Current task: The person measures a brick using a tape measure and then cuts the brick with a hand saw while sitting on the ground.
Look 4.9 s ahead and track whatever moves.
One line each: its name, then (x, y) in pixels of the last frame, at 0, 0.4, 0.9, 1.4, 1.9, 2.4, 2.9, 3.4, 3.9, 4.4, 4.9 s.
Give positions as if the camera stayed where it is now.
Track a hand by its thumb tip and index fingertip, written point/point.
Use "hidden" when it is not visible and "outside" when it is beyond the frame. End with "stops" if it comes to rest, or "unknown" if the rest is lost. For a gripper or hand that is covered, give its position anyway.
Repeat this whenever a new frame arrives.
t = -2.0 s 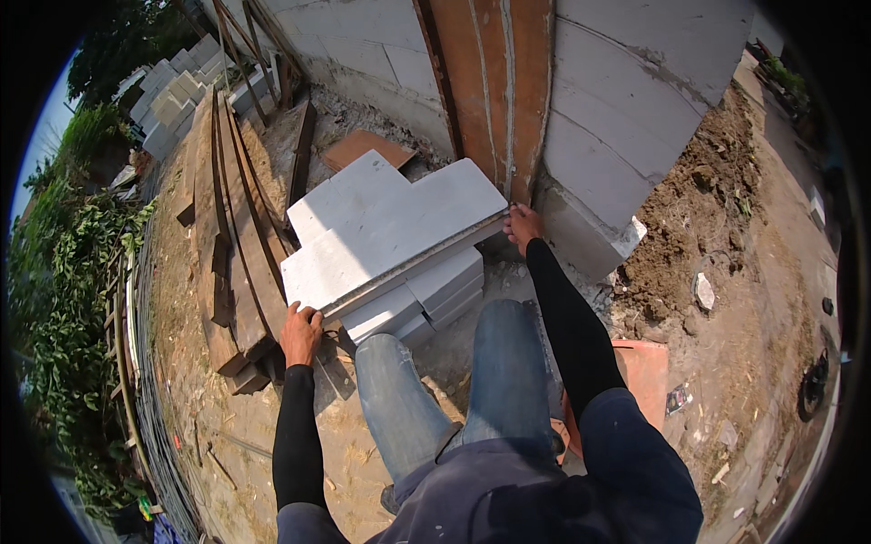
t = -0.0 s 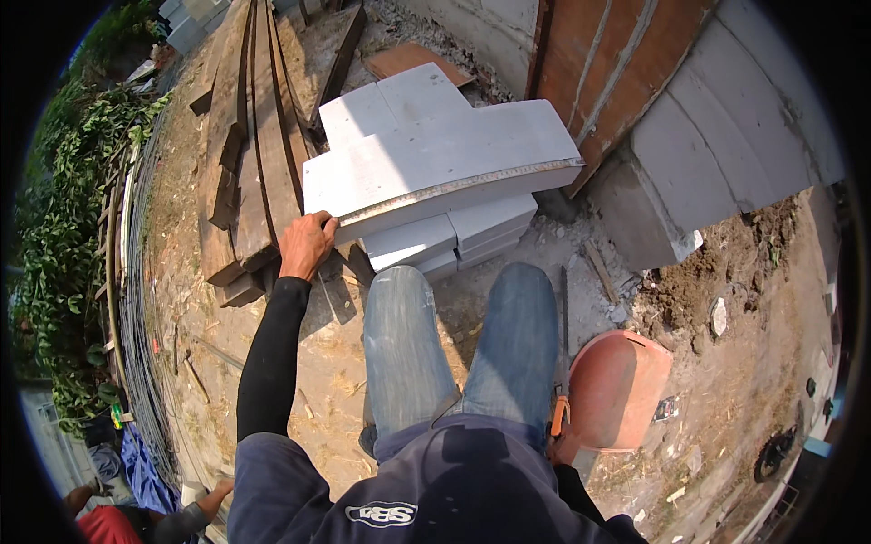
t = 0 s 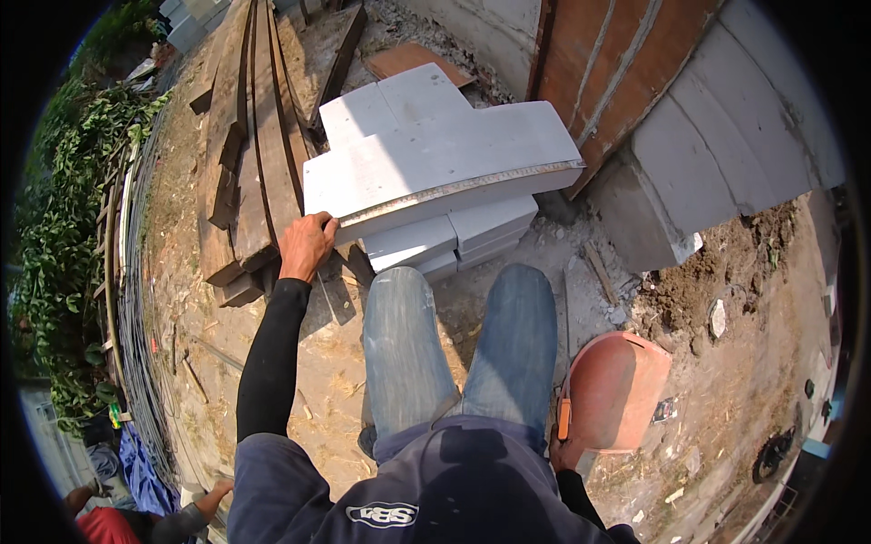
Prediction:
yellow and black tape measure: (321, 228) (339, 237) (346, 235) (341, 260) (338, 248) (339, 233) (341, 231) (340, 231) (351, 262) (325, 203) (335, 150)
hand saw with orange handle: (563, 377) (620, 287) (475, 236) (490, 234) (487, 229) (473, 233) (469, 233) (467, 230) (471, 241) (592, 220) (617, 234)
left hand: (335, 222)/(328, 222) (348, 232)/(342, 229) (354, 233)/(348, 231) (348, 256)/(342, 258) (349, 241)/(341, 241) (350, 228)/(344, 226) (351, 227)/(345, 223) (350, 229)/(345, 226) (361, 260)/(356, 257) (335, 199)/(332, 200) (342, 146)/(337, 145)
right hand: (552, 434)/(559, 429) (580, 407)/(584, 413) (491, 329)/(503, 339) (496, 342)/(508, 348) (498, 338)/(513, 347) (497, 324)/(508, 335) (493, 317)/(505, 329) (489, 316)/(501, 329) (487, 329)/(498, 339) (579, 387)/(584, 390) (595, 385)/(595, 386)

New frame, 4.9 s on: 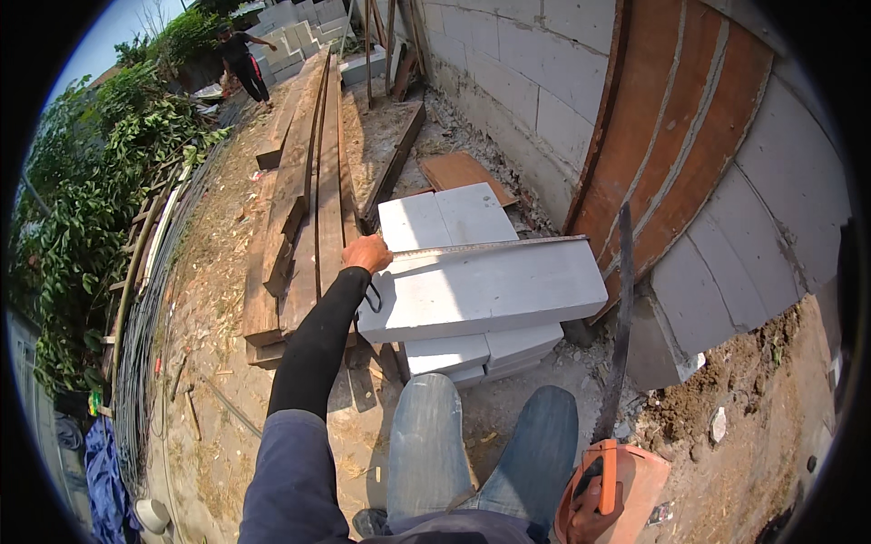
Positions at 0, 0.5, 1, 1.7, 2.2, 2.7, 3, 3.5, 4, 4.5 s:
yellow and black tape measure: (377, 256) (379, 266) (378, 264) (379, 265) (377, 266) (378, 266) (377, 267) (378, 266) (396, 323) (387, 427)
hand saw with orange handle: (619, 360) (543, 326) (505, 290) (487, 290) (487, 290) (487, 291) (486, 292) (484, 293) (484, 290) (478, 300)
left hand: (384, 254)/(379, 251) (385, 261)/(381, 260) (381, 262)/(377, 260) (382, 263)/(378, 261) (380, 264)/(376, 262) (381, 263)/(379, 262) (380, 263)/(378, 262) (381, 263)/(378, 262) (409, 319)/(402, 317) (411, 422)/(387, 396)
right hand: (593, 483)/(592, 485) (562, 414)/(558, 421) (527, 362)/(527, 370) (509, 354)/(514, 353) (510, 352)/(515, 351) (513, 351)/(515, 354) (511, 352)/(515, 355) (506, 332)/(504, 324) (511, 329)/(506, 325) (509, 349)/(509, 360)

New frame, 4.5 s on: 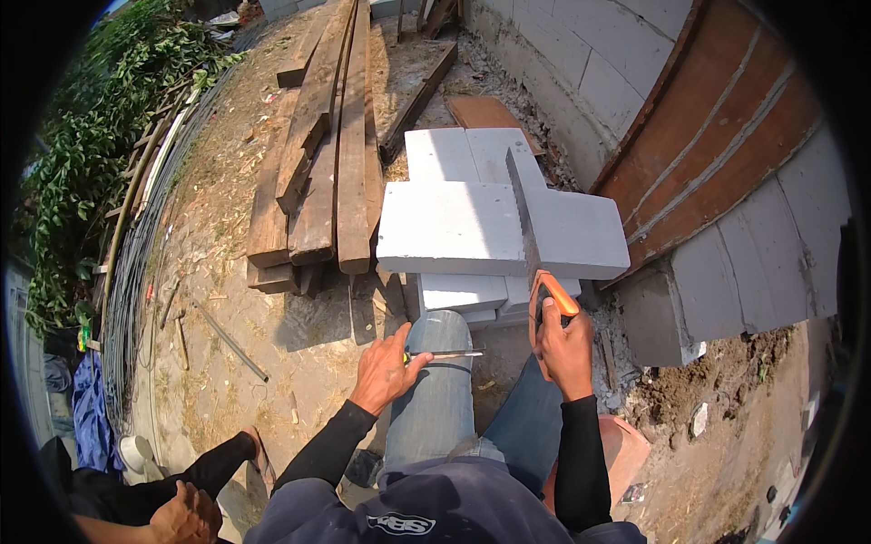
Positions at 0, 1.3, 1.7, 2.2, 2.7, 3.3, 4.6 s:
yellow and black tape measure: (403, 359) (317, 223) stops
hand saw with orange handle: (529, 241) (535, 262) (535, 267) (535, 274) (531, 299) (528, 344) (529, 294)
left hand: (430, 357)/(408, 325) (443, 192)/(427, 174) (443, 186)/(426, 180) stops
right hand: (553, 297)/(547, 309) (543, 345)/(541, 358) (536, 355)/(539, 369) (538, 360)/(540, 374) (530, 393)/(532, 405) (521, 436)/(525, 446) (528, 384)/(531, 396)

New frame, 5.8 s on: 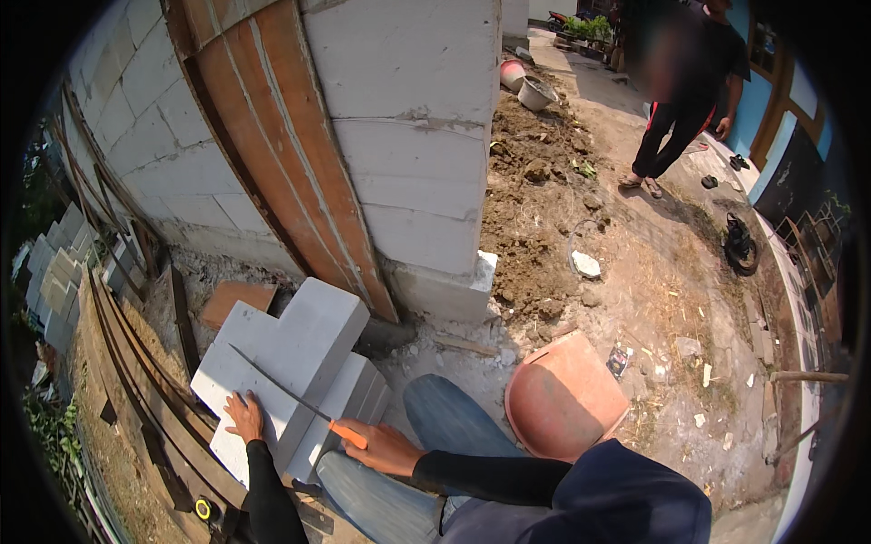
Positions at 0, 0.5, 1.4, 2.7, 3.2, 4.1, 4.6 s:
right hand: (354, 448)/(346, 424) (356, 449)/(346, 429) (372, 438)/(364, 420) (379, 435)/(372, 415) (368, 431)/(359, 411) (373, 433)/(366, 412) (365, 426)/(358, 411)

